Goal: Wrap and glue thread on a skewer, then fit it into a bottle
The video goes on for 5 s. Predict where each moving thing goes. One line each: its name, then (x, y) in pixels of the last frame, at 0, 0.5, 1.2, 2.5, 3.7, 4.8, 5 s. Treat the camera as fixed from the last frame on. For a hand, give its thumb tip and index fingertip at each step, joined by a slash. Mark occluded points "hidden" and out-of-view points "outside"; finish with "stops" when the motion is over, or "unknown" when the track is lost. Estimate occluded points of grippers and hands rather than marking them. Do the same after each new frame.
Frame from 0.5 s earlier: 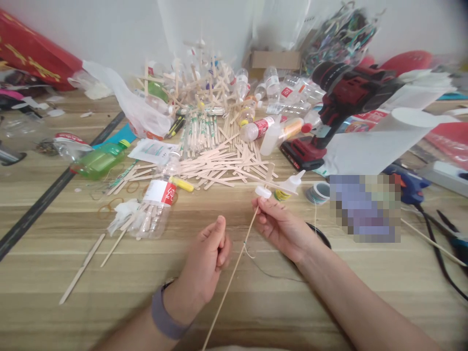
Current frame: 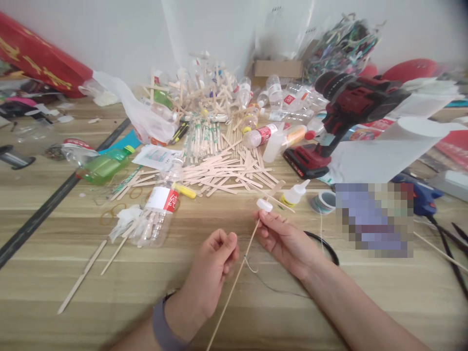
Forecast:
wooden skewer with white bottle cap: (246, 253) (247, 251) (249, 250) (216, 235) (203, 211) (198, 218) (198, 218)
length of thin thread: (269, 287) (270, 287) (266, 285) (241, 225) (254, 210) (257, 227) (250, 211)
left hand: (242, 232)/(232, 251) (238, 229)/(231, 255) (249, 239)/(247, 263) (226, 218)/(225, 226) (209, 199)/(205, 214) (220, 233)/(229, 237) (190, 213)/(192, 217)
right hand: (260, 212)/(257, 215) (261, 212)/(259, 214) (263, 210)/(262, 213) (260, 239)/(254, 253) (306, 223)/(300, 237) (291, 234)/(285, 240) (308, 216)/(299, 218)

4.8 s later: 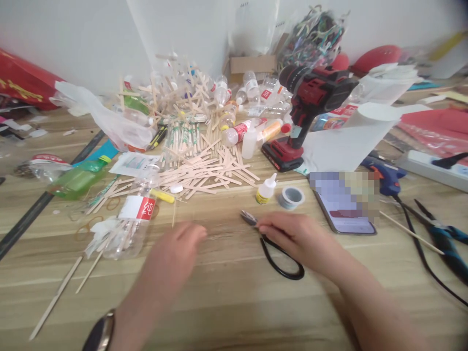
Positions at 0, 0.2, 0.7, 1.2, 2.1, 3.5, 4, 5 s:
length of thin thread: (230, 225) (224, 209) (220, 231) (223, 235) (259, 240) (240, 247) (251, 255) (222, 247)
black scissors: (272, 246) (272, 246) (272, 246) (272, 246) (272, 246) (289, 292) (285, 243) (258, 231)
left hand: (194, 236)/(205, 238) (163, 219)/(168, 222) (259, 267)/(256, 231) (251, 258)/(256, 261) (249, 254)/(248, 262) (250, 255)/(247, 263) (251, 255)/(247, 263) (178, 226)/(179, 211)
right hand: (262, 228)/(259, 234) (279, 208)/(273, 211) (253, 247)/(256, 259) (252, 249)/(259, 261) (280, 229)/(279, 229) (273, 264)/(271, 290) (272, 243)/(273, 232) (252, 223)/(259, 228)

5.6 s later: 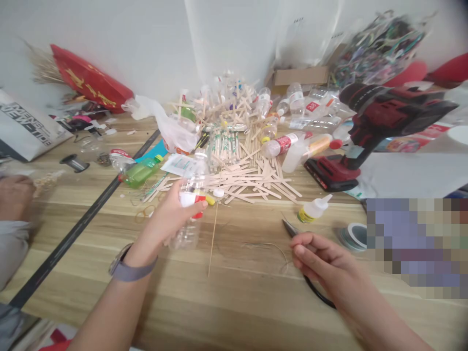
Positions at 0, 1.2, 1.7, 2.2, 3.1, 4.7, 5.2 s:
length of thin thread: (263, 247) (257, 231) (267, 231) (251, 230) (252, 227) (285, 238) (280, 236)
clear bottle with red and white label: (190, 203) (241, 244) (246, 249) (229, 243) (223, 235) (218, 258) (215, 268)
left hand: (205, 199)/(189, 180) (229, 216)/(235, 210) (256, 241)/(239, 218) (214, 211)/(246, 216) (210, 213)/(228, 209) (231, 254)/(230, 220) unknown
right hand: (293, 245)/(290, 250) (255, 230)/(255, 239) (266, 233)/(264, 236) (253, 229)/(258, 244) (260, 231)/(259, 238) (303, 224)/(301, 222) (300, 230)/(296, 228)

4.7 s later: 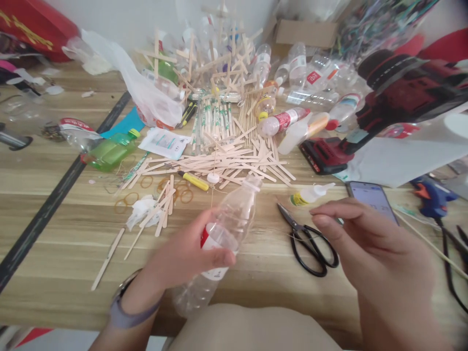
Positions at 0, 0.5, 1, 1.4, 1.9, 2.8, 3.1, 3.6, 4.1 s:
length of thin thread: (292, 232) (287, 230) (276, 236) (273, 247) (270, 249) (266, 250) (260, 254) (264, 253) (262, 240)
clear bottle with red and white label: (218, 249) (216, 259) (214, 271) (212, 282) (224, 247) (226, 274) (211, 303) (203, 308) (204, 295)
right hand: (313, 219)/(311, 217) (309, 224)/(305, 223) (290, 234)/(287, 237) (278, 251)/(270, 257) (291, 270)/(265, 248) (273, 244)/(270, 250) (265, 249)/(262, 255) (275, 248)/(273, 258) (274, 235)/(275, 241)

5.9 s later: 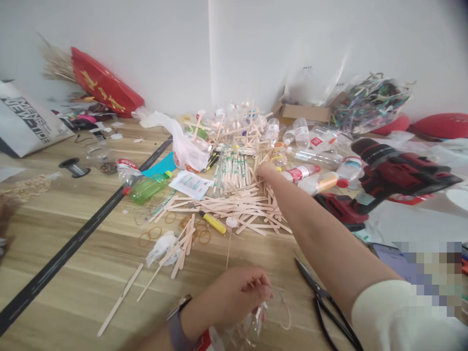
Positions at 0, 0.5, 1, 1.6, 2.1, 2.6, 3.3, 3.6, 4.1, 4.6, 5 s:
length of thin thread: (287, 312) (286, 313) (288, 312) (287, 316) (279, 307) (279, 308) (287, 296) (289, 296) stops
clear bottle with red and white label: (219, 339) (218, 342) (217, 345) outside outside outside outside outside outside stops
plain wooden skewer: hidden hidden hidden (266, 156) (344, 198) (333, 314) (374, 308) (372, 308) (373, 311) stops
left hand: (269, 293)/(266, 302) (270, 292)/(267, 303) (271, 293)/(268, 305) (274, 297)/(270, 307) (273, 288)/(266, 299) (272, 285)/(267, 292) (269, 283)/(266, 295) stops

